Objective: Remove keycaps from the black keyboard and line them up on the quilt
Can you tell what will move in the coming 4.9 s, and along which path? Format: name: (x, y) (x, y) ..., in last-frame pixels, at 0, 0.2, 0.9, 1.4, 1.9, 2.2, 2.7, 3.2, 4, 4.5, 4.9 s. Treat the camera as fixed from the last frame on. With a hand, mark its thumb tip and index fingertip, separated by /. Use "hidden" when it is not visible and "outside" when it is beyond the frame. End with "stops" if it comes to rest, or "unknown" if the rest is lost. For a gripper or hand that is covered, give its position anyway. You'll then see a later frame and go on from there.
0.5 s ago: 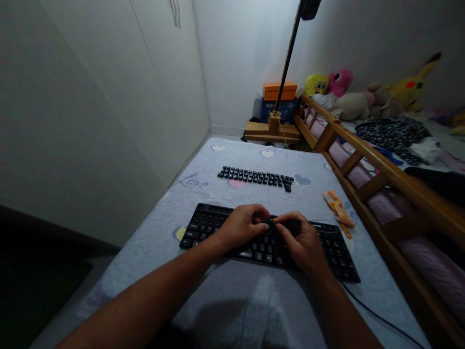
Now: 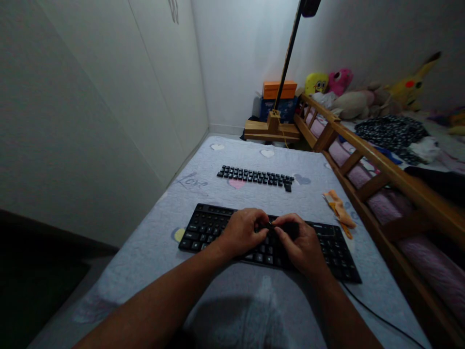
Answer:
wire keycap puller with black handle: (288, 229) (288, 228) (296, 229) (288, 229) (314, 225) stops
black keycap: (270, 226) (269, 225) (272, 221) (274, 223) (278, 198) (284, 190) stops
left hand: (264, 231)/(268, 227) (263, 230)/(266, 225) (270, 227)/(272, 221) (272, 230)/(274, 224) (276, 201)/(277, 198) (281, 192)/(283, 189) (278, 191)/(280, 188) (279, 189)/(280, 186) (278, 189)/(280, 186) (278, 189)/(280, 187) (273, 189)/(275, 187)
right hand: (278, 228)/(276, 226) (280, 227)/(278, 225) (296, 231)/(287, 232) (279, 230)/(276, 223) (302, 219)/(301, 215) (303, 217)/(301, 214) (303, 219)/(301, 215) (302, 218)/(301, 215) (303, 219)/(301, 215) (303, 219)/(301, 215) (324, 218)/(306, 217)

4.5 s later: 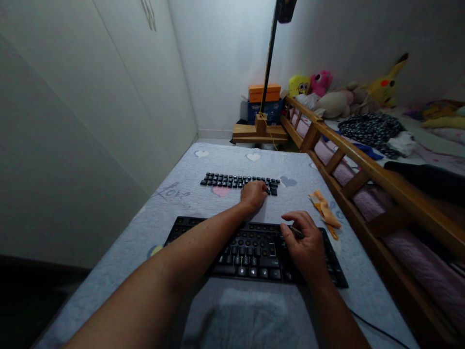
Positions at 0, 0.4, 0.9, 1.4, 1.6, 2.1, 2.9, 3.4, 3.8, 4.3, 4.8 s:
wire keycap puller with black handle: (296, 232) (296, 229) (283, 235) (283, 240) (282, 240) (286, 239) (281, 244) (281, 247) (279, 249) (276, 253) (277, 256)
left hand: (264, 194)/(266, 191) (257, 194)/(260, 192) (222, 214)/(224, 210) (224, 223)/(224, 222) stops
right hand: (285, 225)/(283, 222) (305, 223)/(288, 223) (271, 235)/(271, 239) (271, 243)/(272, 245) (269, 244)/(270, 247) (273, 241)/(275, 244) (271, 248)/(269, 249) (274, 251)/(269, 255) (270, 252)/(267, 254) (263, 257)/(268, 258) (263, 260)/(268, 260)

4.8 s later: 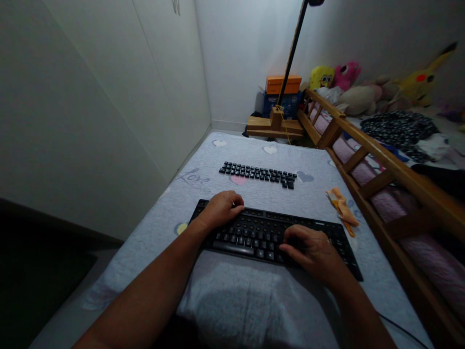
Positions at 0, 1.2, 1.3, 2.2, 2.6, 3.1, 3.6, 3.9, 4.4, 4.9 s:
wire keycap puller with black handle: (296, 242) (293, 237) (293, 236) (292, 228) (291, 227) (291, 227) (290, 222) (290, 227) (293, 233) (300, 227)
left hand: (243, 208)/(242, 209) (236, 206)/(237, 208) (234, 207)/(237, 208) stops
right hand: (282, 244)/(286, 245) (283, 238)/(282, 240) (283, 238)/(282, 238) (281, 233)/(282, 233) (280, 233)/(281, 231) (280, 232)/(281, 231) (279, 231)/(280, 228) (280, 233)/(280, 231) (283, 236)/(283, 235) (284, 230)/(286, 229)

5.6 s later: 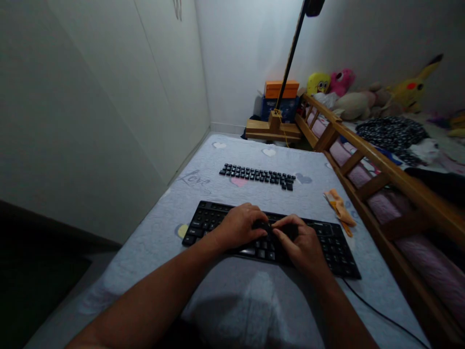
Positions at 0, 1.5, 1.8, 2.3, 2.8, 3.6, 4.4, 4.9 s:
wire keycap puller with black handle: (288, 230) (317, 230) (316, 231) (316, 231) (315, 230) (315, 231) (311, 231) (297, 236)
black keycap: (268, 227) (280, 185) stops
left hand: (264, 233)/(267, 224) (277, 188)/(278, 184) (277, 187)/(278, 184) (276, 189)/(275, 187) (277, 188)/(274, 187) (276, 187)/(275, 186) (273, 187)/(273, 185) (234, 197)/(234, 197)
right hand: (277, 230)/(276, 229) (303, 223)/(301, 225) (302, 224)/(301, 225) (302, 224)/(301, 225) (302, 224)/(301, 226) (302, 224)/(301, 225) (297, 226)/(298, 228) (286, 236)/(285, 236)

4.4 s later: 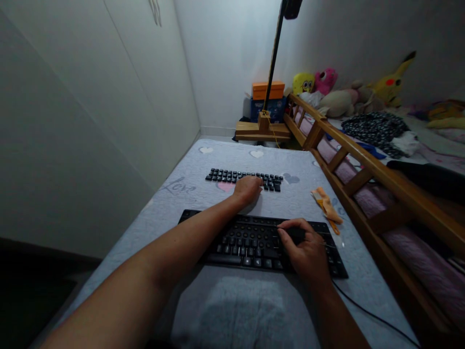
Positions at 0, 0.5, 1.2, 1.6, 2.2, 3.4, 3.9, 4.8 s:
wire keycap puller with black handle: (295, 234) (282, 240) (277, 244) (277, 246) (280, 246) (279, 250) (275, 252) (271, 240)
left hand: (260, 189)/(260, 188) (218, 204)/(219, 203) (205, 206)/(206, 205) (205, 206)/(207, 206) stops
right hand: (282, 229)/(282, 231) (271, 241)/(270, 241) (265, 246)/(267, 246) (266, 248)/(266, 247) (267, 245)/(266, 246) (272, 251)/(266, 249) (268, 252)/(261, 250) (264, 241)/(260, 242)

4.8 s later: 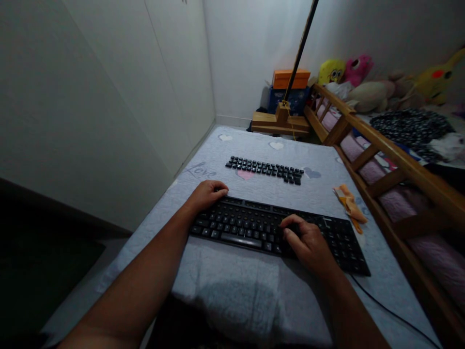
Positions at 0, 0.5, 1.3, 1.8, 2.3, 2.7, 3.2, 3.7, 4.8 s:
wire keycap puller with black handle: (294, 230) (291, 230) (292, 234) (291, 230) (292, 226) (292, 222) stops

